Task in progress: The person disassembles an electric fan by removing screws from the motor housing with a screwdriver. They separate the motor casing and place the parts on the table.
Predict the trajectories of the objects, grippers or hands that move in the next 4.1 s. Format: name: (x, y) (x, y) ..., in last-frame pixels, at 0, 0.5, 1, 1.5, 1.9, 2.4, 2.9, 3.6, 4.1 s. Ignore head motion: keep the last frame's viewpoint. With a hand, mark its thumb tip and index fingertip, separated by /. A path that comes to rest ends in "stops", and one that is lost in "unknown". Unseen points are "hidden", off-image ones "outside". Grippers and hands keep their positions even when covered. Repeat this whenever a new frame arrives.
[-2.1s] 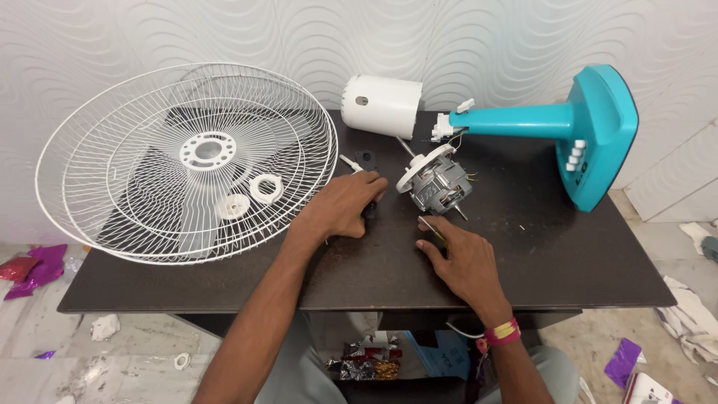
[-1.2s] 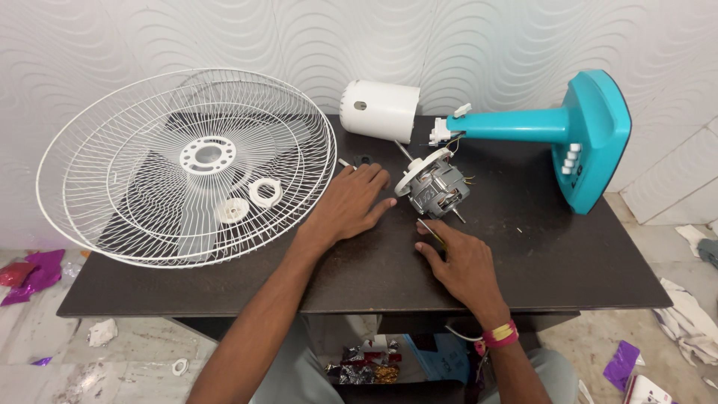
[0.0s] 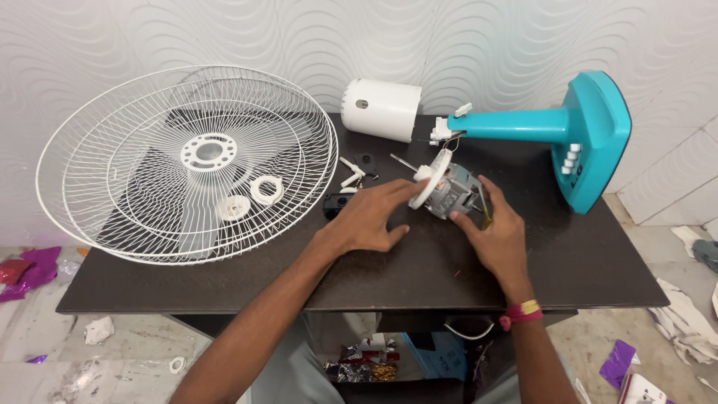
fan motor with white vented cover: (447, 187) (457, 188) (457, 191) (463, 187) (483, 190) (470, 191) (471, 190) (462, 199) (445, 188)
yellow-handled screwdriver: (486, 209) (524, 204) (502, 205) (505, 206) (539, 177) (507, 156) (536, 193) (513, 182) (490, 175)
left hand: (403, 232)/(427, 178) (433, 237)/(443, 226) (419, 204)/(423, 176) (426, 228)/(436, 169) (436, 245)/(442, 169) (431, 258)/(457, 195) (429, 236)/(445, 195) (432, 228)/(434, 174) (433, 216)/(434, 171)
right hand: (451, 215)/(482, 178) (504, 190)/(510, 180) (469, 212)/(487, 169) (482, 196)/(486, 205) (519, 162)/(517, 189) (483, 153)/(486, 155) (494, 196)/(510, 180) (491, 183)/(482, 156) (463, 170)/(463, 154)

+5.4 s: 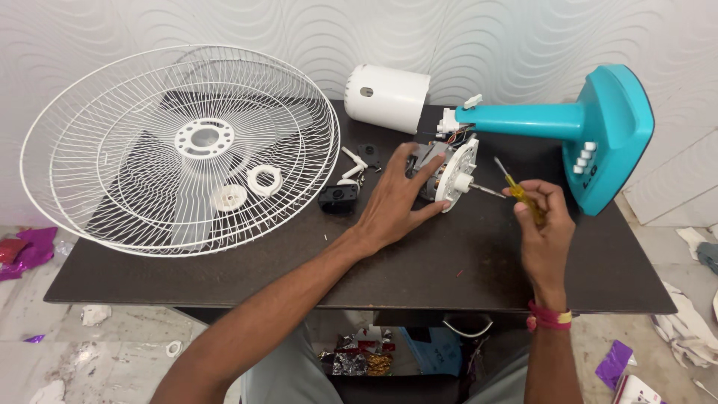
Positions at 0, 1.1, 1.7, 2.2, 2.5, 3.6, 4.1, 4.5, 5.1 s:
yellow-handled screwdriver: (519, 194) (464, 222) (460, 221) (456, 223) (453, 222) (443, 216) (443, 212) (449, 214) (449, 216)
left hand: (445, 207)/(441, 153) (428, 190)/(435, 148) (428, 187)/(433, 150) (425, 185)/(432, 151) (426, 183)/(431, 150) (425, 178)/(416, 140) stops
right hand: (518, 201)/(522, 185) (464, 222)/(462, 217) (462, 219)/(462, 218) (453, 224)/(461, 217) (447, 221)/(455, 211) (444, 232)/(430, 213) (450, 210)/(459, 209) (446, 212)/(456, 212) (433, 217)/(452, 210)

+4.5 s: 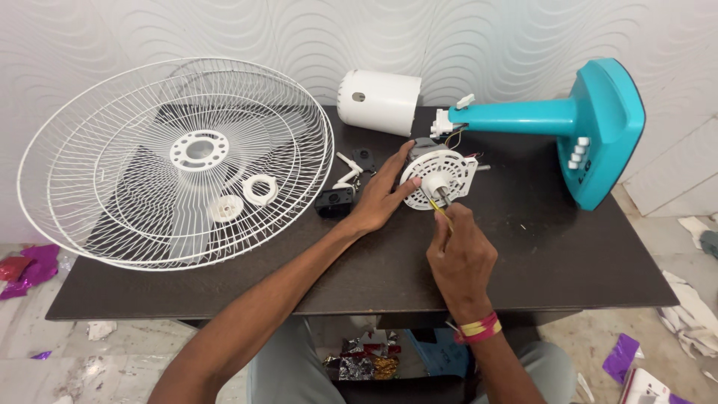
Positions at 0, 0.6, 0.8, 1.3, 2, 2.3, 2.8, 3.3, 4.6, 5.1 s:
right hand: (438, 211)/(448, 211) (426, 218)/(444, 209) (442, 214)/(467, 202) (445, 220)/(453, 219) (454, 213)/(463, 211) (445, 223)/(453, 217) (455, 218)/(464, 211) (440, 227)/(457, 214) (447, 229)/(443, 219) (449, 224)/(470, 207)

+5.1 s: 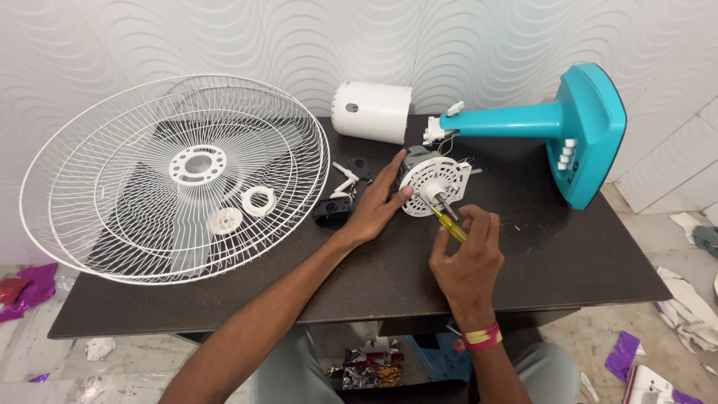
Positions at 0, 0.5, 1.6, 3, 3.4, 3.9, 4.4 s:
yellow-handled screwdriver: (448, 223) (445, 227) (446, 226) (452, 226) (455, 222) (456, 219) (461, 217)
left hand: (411, 188)/(402, 152) (412, 189)/(402, 151) (412, 190)/(402, 153) (414, 200)/(405, 153) (422, 203)/(434, 178) (424, 198)/(429, 186) (426, 193)/(423, 184)
right hand: (445, 228)/(465, 210) (440, 227)/(455, 219) (447, 229)/(454, 221) (444, 227)/(452, 223) (449, 228)/(446, 221) (458, 223)/(473, 210) (464, 225)/(468, 216)

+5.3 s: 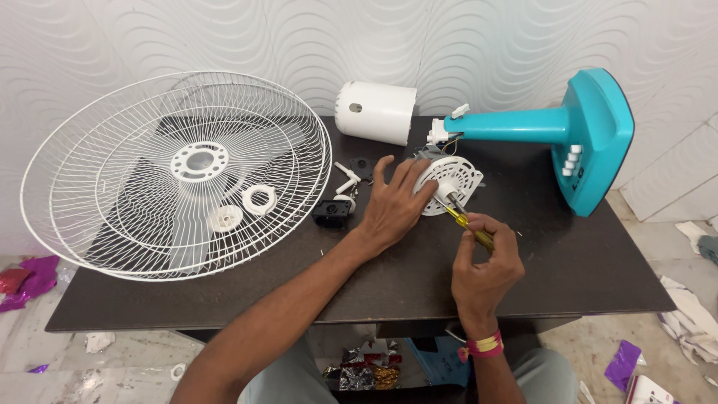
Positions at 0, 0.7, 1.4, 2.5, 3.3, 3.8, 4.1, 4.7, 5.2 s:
yellow-handled screwdriver: (466, 223) (464, 226) (467, 225) (427, 261) (426, 268) (417, 258) (405, 261) (385, 228) (384, 239)
left hand: (426, 192)/(430, 183) (433, 192)/(425, 177) (427, 202)/(434, 188) (436, 237)/(420, 236) (435, 258)/(423, 241) (408, 282)/(413, 244) (407, 280)/(405, 246) (398, 271)/(390, 249) (391, 271)/(392, 247)
right hand: (470, 228)/(473, 222) (470, 229)/(471, 224) (471, 229)/(473, 222) (493, 221)/(496, 223) (521, 247)/(533, 239) (514, 243)/(521, 247) (513, 225)/(519, 229) (378, 184)/(373, 178) (365, 186)/(358, 183)

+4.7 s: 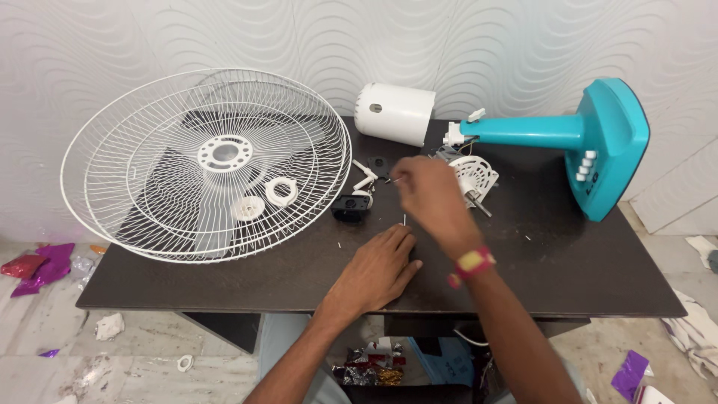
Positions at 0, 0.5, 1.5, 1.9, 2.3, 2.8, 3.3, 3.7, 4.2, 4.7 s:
yellow-handled screwdriver: (405, 223) (403, 233) (399, 252) (444, 242) (507, 226) (510, 216) (509, 217) (507, 217) (503, 208) (507, 214)
left hand: (416, 265)/(409, 244) (409, 265)/(411, 241) (388, 251)/(393, 232) (404, 239)/(404, 214) (433, 220)/(428, 171) (463, 201)/(451, 147) (457, 204)/(446, 150) stops
right hand: (401, 179)/(396, 174) (384, 183)/(377, 180) (399, 267)/(415, 253) (451, 253)/(460, 245) (516, 235)/(524, 226) (516, 220)/(512, 207) (512, 217)/(506, 207) (506, 220)/(506, 203) (508, 217)/(504, 199) (503, 233)/(501, 220)

